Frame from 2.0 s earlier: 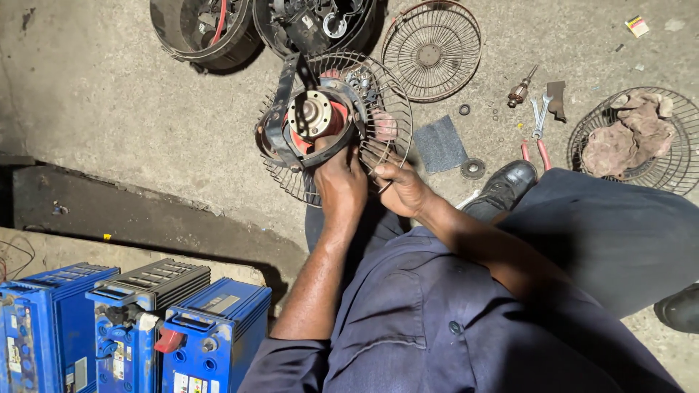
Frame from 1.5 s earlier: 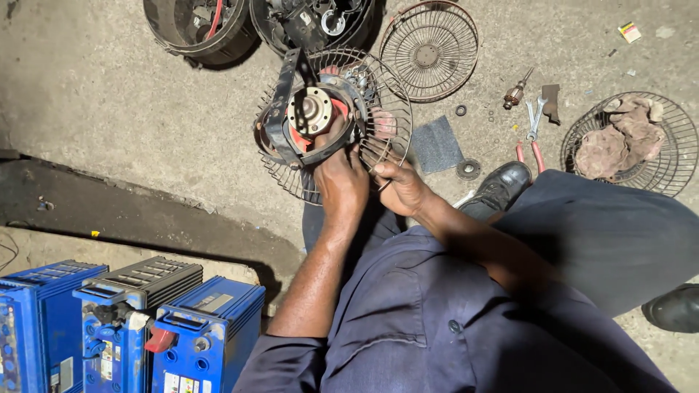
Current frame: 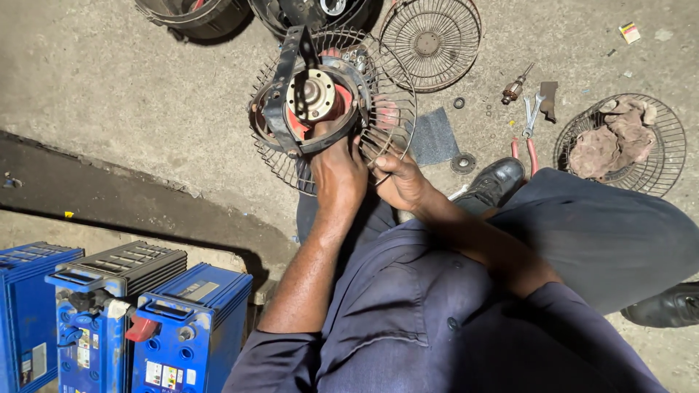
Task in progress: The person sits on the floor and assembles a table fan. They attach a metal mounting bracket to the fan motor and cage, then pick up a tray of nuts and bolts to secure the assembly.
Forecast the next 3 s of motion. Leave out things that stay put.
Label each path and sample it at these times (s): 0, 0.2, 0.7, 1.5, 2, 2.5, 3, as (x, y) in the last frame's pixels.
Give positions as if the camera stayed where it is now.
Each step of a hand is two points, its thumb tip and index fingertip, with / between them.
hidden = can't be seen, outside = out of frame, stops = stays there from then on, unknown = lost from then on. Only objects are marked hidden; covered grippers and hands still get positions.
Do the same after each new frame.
fan motor with wire cage and bracket: (325, 105) (326, 104) (324, 105) (323, 105) (322, 105) (351, 87) (407, 92)
left hand: (351, 141)/(349, 114) (351, 143)/(347, 112) (352, 142)/(348, 116) (348, 147)/(346, 126) (348, 144)/(344, 117) (260, 149)/(247, 133) (316, 67)/(328, 65)
right hand: (379, 159)/(363, 129) (379, 160)/(365, 128) (378, 158)/(362, 128) (377, 159)/(359, 129) (378, 158)/(362, 129) (421, 134)/(400, 111) (482, 117)/(459, 89)

